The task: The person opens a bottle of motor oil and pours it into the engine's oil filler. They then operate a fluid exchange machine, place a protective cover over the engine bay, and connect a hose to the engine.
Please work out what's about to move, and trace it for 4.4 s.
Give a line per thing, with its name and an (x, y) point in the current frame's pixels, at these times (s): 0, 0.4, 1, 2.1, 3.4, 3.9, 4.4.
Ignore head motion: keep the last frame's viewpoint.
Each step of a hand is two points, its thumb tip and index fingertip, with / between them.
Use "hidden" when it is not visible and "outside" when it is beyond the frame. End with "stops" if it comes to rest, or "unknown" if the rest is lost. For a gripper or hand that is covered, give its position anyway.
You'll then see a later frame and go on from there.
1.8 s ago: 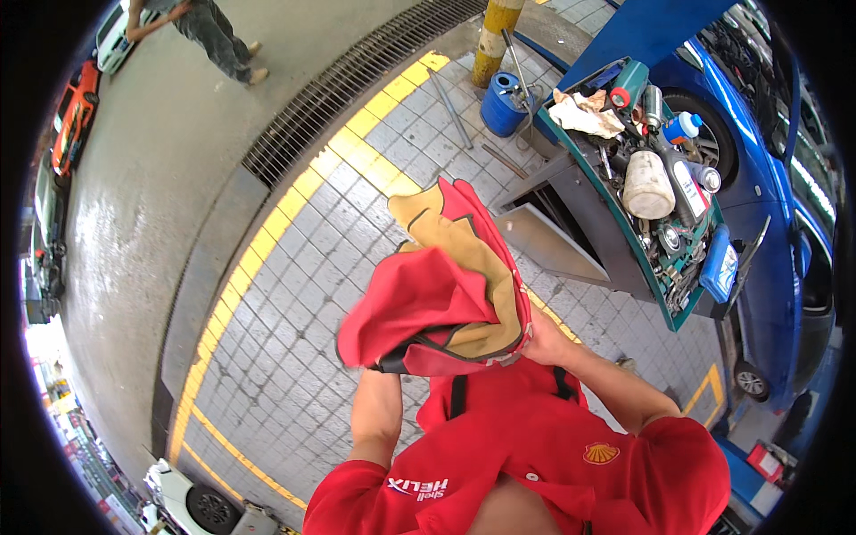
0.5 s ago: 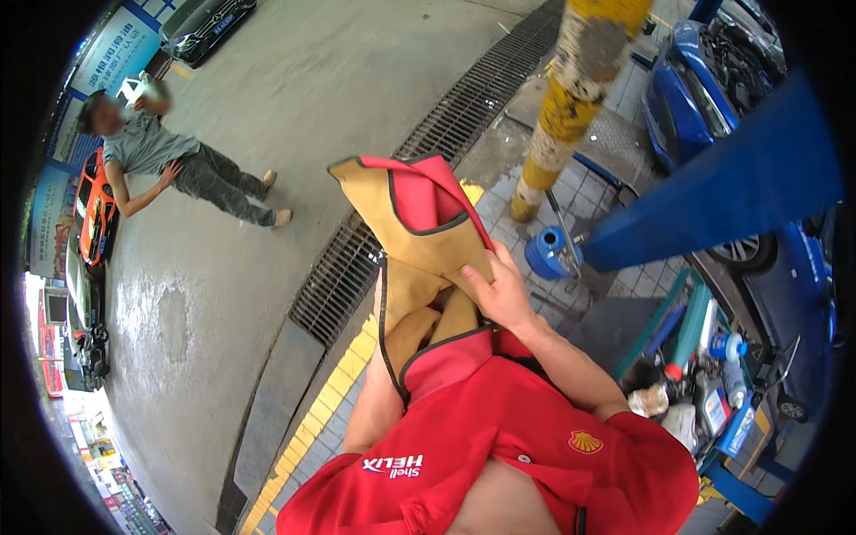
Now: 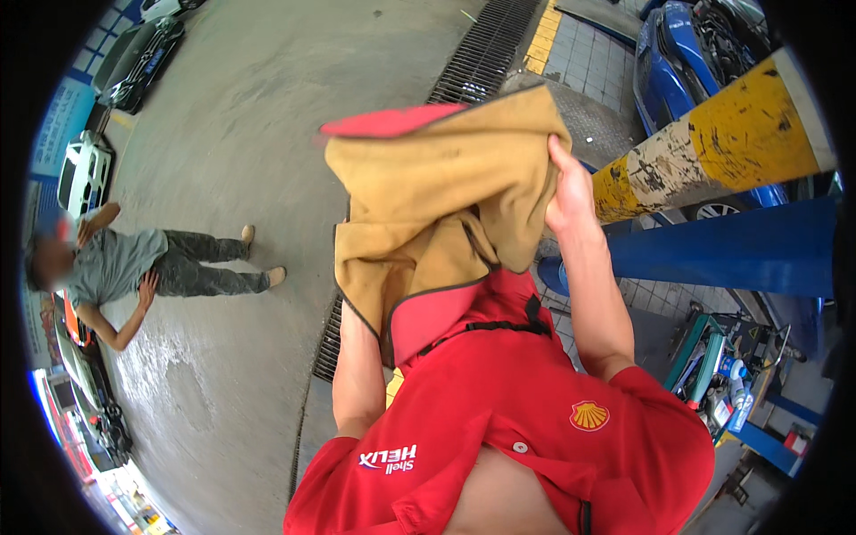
red fender cover with tan lining: (435, 214) (555, 71) (662, 21) (687, 64) (740, 141) (724, 117) (726, 114)
left hand: (404, 237)/(395, 211) (415, 173)/(431, 187) (519, 76)/(519, 85) outside (714, 47)/(714, 52) (719, 65)/(708, 62) (717, 89)/(716, 82)
right hand: (554, 135)/(531, 126) (631, 15)/outside unknown

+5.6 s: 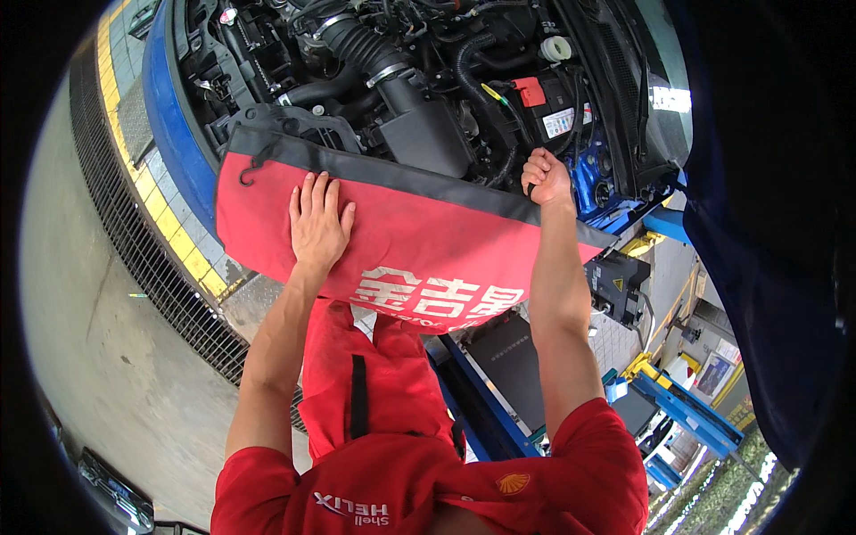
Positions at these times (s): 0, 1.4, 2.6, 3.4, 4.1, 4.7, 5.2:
red fender cover with tan lining: (408, 234) (373, 240) (402, 240) (411, 243) (416, 253) (479, 227) (484, 222)
black round reservoir cap: (602, 193) (602, 193) (602, 193) (602, 193) (596, 214) (590, 231) (575, 232)
left hand: (350, 204)/(333, 180) (272, 108)/(271, 111) (238, 113)/(230, 116) (550, 250)/(553, 228) (594, 206)/(607, 177) (588, 249)/(580, 212) (572, 250)/(569, 213)
right hand: (541, 147)/(544, 153) (435, 204)/(446, 192) (461, 214)/(473, 202) (614, 235)/(604, 244) (622, 251)/(619, 249) (687, 153)/(687, 153) (631, 175)/(647, 170)

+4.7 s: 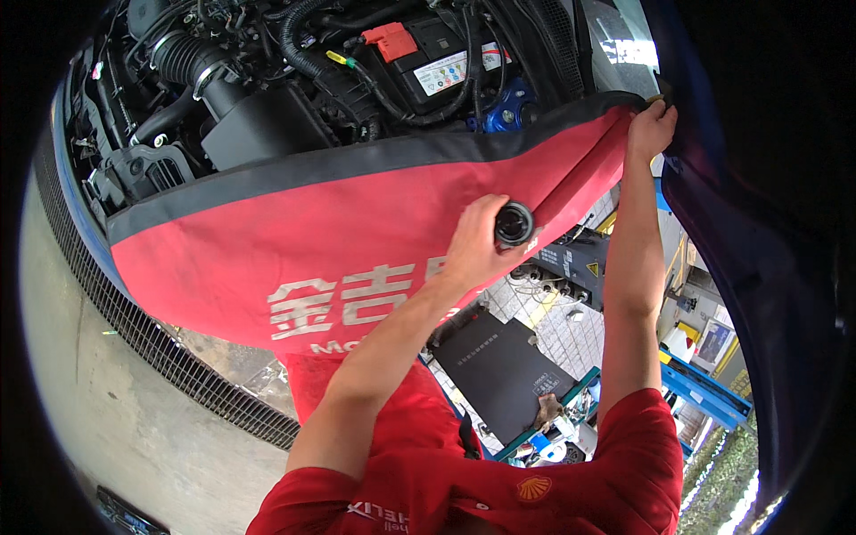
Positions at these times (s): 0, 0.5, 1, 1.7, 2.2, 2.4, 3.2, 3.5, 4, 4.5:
red fender cover with tan lining: (368, 234) (371, 229) (372, 234) (434, 166) stops
black round reservoir cap: (512, 223) (484, 228) (491, 201) (500, 167) stops
left hand: (520, 247)/(501, 197) (493, 252)/(478, 200) (501, 192)/(510, 138) (437, 235)/(422, 193) (415, 277)/(413, 238) (407, 268)/(406, 226) (378, 264)/(372, 218) (400, 282)/(406, 248) (455, 301)/(462, 273) (484, 298)/(486, 275)
right hand: (658, 101)/(658, 103) (582, 139)/(604, 130) (536, 182)/(553, 163) (541, 238)/(535, 242) (487, 361)/(496, 359) (496, 386)/(503, 387) (593, 380)/(591, 385) (583, 425)/(575, 433) (551, 424)/(548, 430) (589, 429)/(583, 437)

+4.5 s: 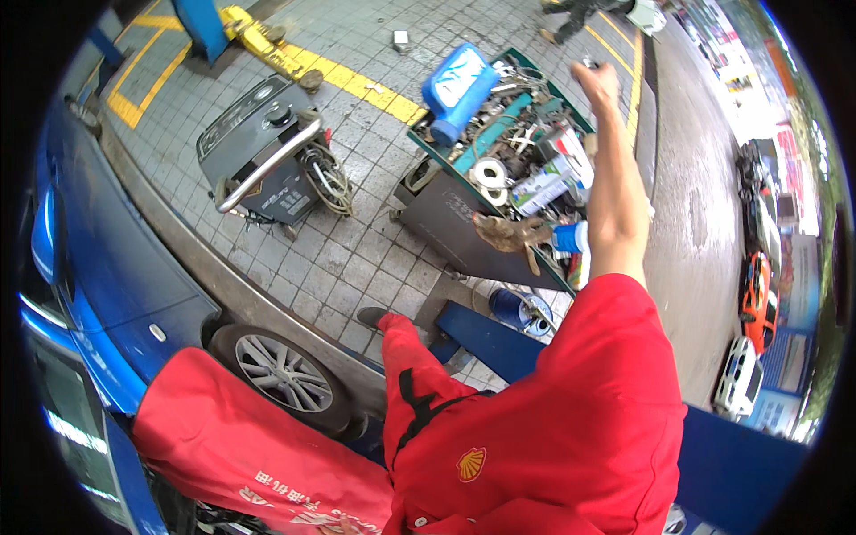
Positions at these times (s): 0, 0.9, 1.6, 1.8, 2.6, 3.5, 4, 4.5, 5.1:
silver round adapter cap: (590, 64) (315, 517) outside outside outside outside outside (354, 526) (329, 532)
left hand: (320, 503)/(305, 510) outside/(287, 493) outside outside outside outside outside outside/(336, 522) outside/(320, 533)
right hand: (563, 69)/(583, 74) (349, 532)/outside outside outside outside outside outside (334, 486)/(353, 471) (353, 533)/(308, 527)

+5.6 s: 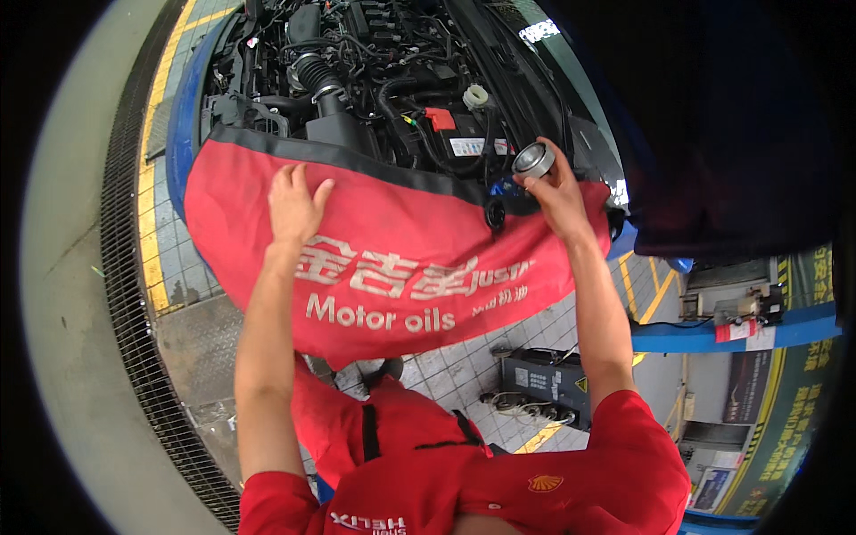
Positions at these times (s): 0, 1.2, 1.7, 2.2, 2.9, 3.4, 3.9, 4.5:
silver round adapter cap: (534, 162) (495, 84) (495, 91) (490, 96) (488, 98) (490, 98) (489, 98) (495, 102)
left hand: (332, 185)/(307, 164) (319, 211)/(299, 182) unknown
right hand: (526, 180)/(537, 140) (509, 94)/(503, 76) (506, 102)/(500, 80) (500, 105)/(496, 83) (490, 98)/(497, 87) (489, 96)/(496, 84) (484, 90)/(497, 94) (493, 102)/(512, 96)

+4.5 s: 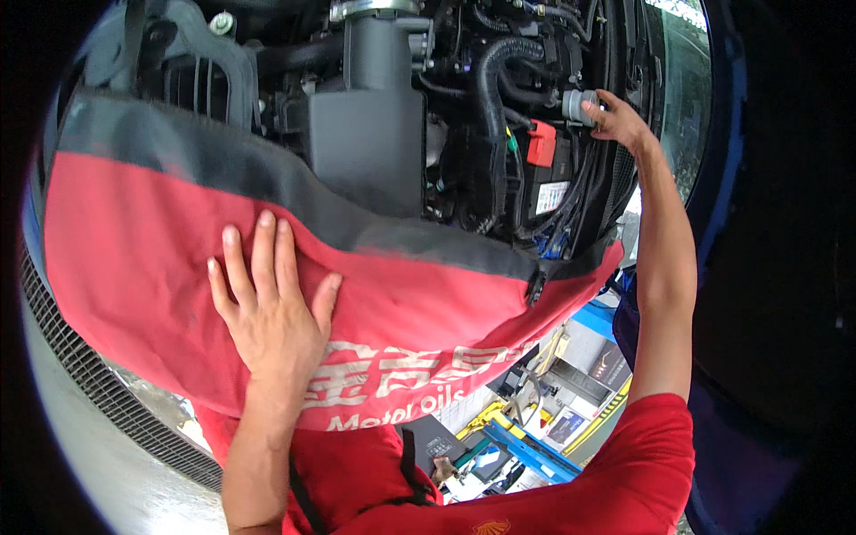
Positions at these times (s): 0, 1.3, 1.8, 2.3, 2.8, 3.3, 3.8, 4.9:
left hand: (328, 277)/(280, 223) (325, 287)/(275, 234) (327, 277)/(276, 224) (322, 278)/(271, 222) (319, 275)/(268, 221) (325, 256)/(275, 204) (318, 225)/(269, 165) (488, 317)/(466, 321)
right hand: (582, 101)/(595, 93) (582, 87)/(582, 118) (572, 90)/(582, 105) (574, 89)/(583, 107) (573, 89)/(580, 101) (581, 278)/(565, 267) (444, 405)/(434, 404) (541, 396)/(534, 394)

